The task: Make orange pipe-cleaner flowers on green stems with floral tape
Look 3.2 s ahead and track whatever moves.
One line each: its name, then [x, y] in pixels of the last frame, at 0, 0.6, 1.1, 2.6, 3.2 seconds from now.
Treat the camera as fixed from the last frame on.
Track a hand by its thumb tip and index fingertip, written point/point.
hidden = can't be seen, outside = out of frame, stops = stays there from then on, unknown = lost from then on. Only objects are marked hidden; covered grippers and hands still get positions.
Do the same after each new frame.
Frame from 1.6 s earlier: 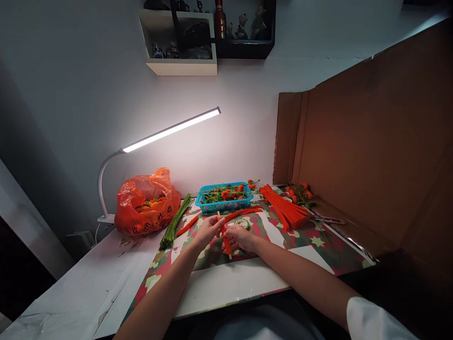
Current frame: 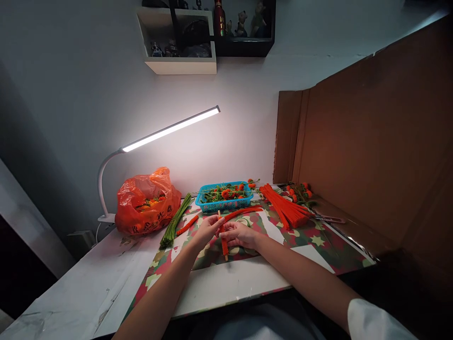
wooden stick wrapped with orange pipe cleaner: [223, 239] [224, 239] [222, 229] [222, 213] [223, 215]
left hand: [227, 218]/[223, 226] [228, 219]/[224, 227] [216, 211]/[218, 212] [224, 218]/[227, 219] [224, 218]/[225, 220]
right hand: [220, 235]/[222, 232] [221, 236]/[221, 231] [224, 221]/[220, 230] stops

